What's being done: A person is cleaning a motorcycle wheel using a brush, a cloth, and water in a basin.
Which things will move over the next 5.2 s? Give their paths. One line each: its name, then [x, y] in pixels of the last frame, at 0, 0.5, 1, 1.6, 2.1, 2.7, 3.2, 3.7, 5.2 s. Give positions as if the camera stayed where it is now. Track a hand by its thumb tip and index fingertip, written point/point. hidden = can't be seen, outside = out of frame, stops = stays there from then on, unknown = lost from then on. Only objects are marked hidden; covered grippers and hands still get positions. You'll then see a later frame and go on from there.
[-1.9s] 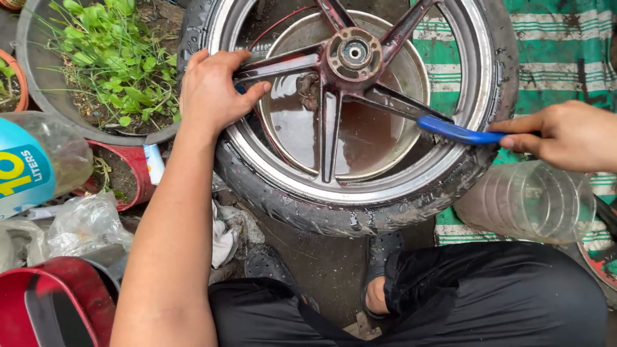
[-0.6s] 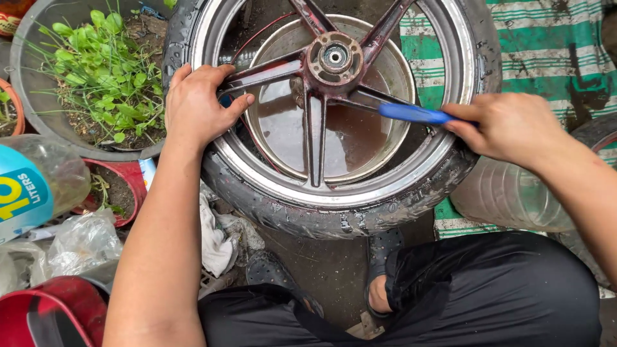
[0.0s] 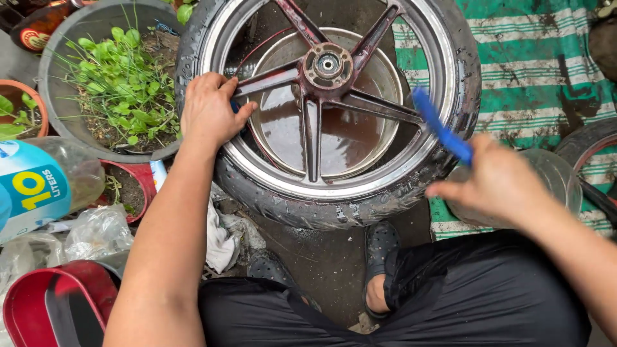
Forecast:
motorcycle wheel with tire: [328, 66] [308, 62] [318, 59] [317, 58] [318, 58] [322, 58] stops
blue scrub brush: [447, 135] [455, 87] [432, 101] [388, 91] [380, 90] [413, 99] [409, 95] [431, 94] [386, 102]
left hand: [255, 99]/[235, 78] [300, 154]/[244, 131] [309, 155]/[281, 116] [313, 160]/[285, 123] [315, 163]/[287, 130] [317, 164]/[289, 133] [318, 164]/[288, 139] [318, 166]/[288, 141] [252, 93]/[240, 82]
right hand: [427, 191]/[471, 160] [453, 137]/[486, 95] [463, 116]/[444, 100] [416, 110]/[401, 92] [412, 109]/[387, 89] [428, 101]/[414, 96] [425, 97]/[412, 92] [441, 93]/[437, 88] [405, 114]/[383, 101]

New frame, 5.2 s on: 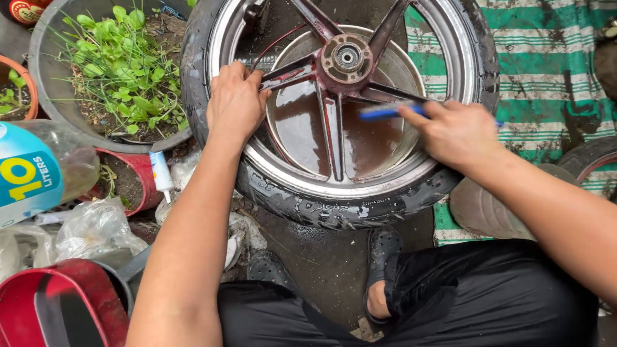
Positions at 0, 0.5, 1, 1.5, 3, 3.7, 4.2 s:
blue scrub brush: [410, 111] [391, 107] [392, 108] [394, 122] [388, 109] [429, 112] [393, 107]
right hand: [429, 125]/[406, 109] [408, 119]/[380, 103] [406, 125]/[383, 105] [371, 141]/[366, 139] [392, 114]/[410, 124] [428, 117]/[448, 123] [396, 114]/[415, 120]

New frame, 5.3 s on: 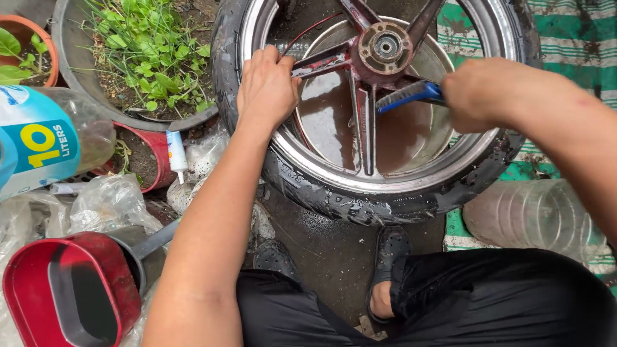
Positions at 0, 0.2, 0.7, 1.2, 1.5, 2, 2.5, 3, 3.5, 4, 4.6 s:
motorcycle wheel with tire: [386, 46] [384, 47] [385, 45] [387, 47] [383, 48] [363, 55] [376, 48] [377, 55] [378, 51] stops
blue scrub brush: [424, 93] [447, 119] [386, 87] [447, 116] [480, 131] [537, 68] [512, 109] [451, 101] [456, 98] [455, 89] [432, 113]
left hand: [298, 78]/[289, 63] [299, 78]/[288, 60] [298, 76]/[289, 61] [299, 77]/[288, 61] [298, 79]/[283, 68] [320, 141]/[293, 130] [317, 97]/[290, 69] [313, 90]/[293, 57] [318, 89]/[296, 54] [320, 87]/[299, 52] [314, 82]/[290, 55]
right hand: [460, 109]/[463, 113] [468, 131]/[479, 134] [416, 79]/[429, 89] [395, 110]/[406, 110] [492, 164]/[513, 163] [504, 98]/[513, 108] [515, 147]/[507, 129] [485, 112]/[475, 102] [485, 95]/[490, 109] [465, 78]/[466, 91] [459, 126]/[447, 113]

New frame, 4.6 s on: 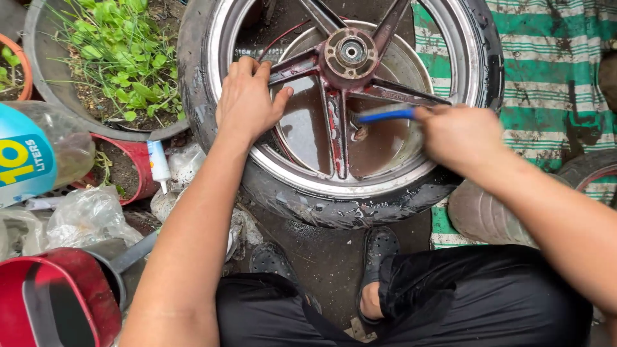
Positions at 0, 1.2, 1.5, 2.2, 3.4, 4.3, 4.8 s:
motorcycle wheel with tire: [351, 52] [350, 51] [349, 52] [352, 51] [337, 70] [327, 62] [327, 62]
blue scrub brush: [405, 114] [350, 106] [352, 98] [481, 108] [405, 106] [484, 101] [473, 105]
dirty brown cloth: [359, 129] [359, 129] [359, 129] [359, 129] [359, 129] [371, 116] [381, 106]
left hand: [289, 88]/[265, 62] [289, 86]/[269, 66] [291, 85]/[269, 69] [276, 80]/[259, 70] [276, 98]/[263, 79] [347, 153]/[343, 149] [396, 106]/[387, 103]
right hand: [431, 126]/[419, 113] [360, 82]/[377, 98] [364, 74]/[374, 79] [488, 148]/[505, 146] [433, 111]/[430, 103] [529, 122]/[502, 107] [496, 126]/[489, 111]

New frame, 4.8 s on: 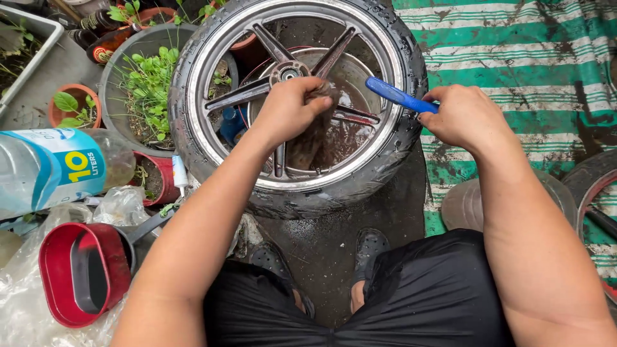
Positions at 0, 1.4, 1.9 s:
blue scrub brush: [407, 99] [411, 98] [435, 70]
dirty brown cloth: [320, 104] [328, 133] hidden
left hand: [333, 103]/[328, 102] [334, 143]/[329, 139] [278, 147]/[274, 131]
right hand: [425, 114]/[426, 104] [427, 120]/[427, 106] [442, 102]/[448, 104]

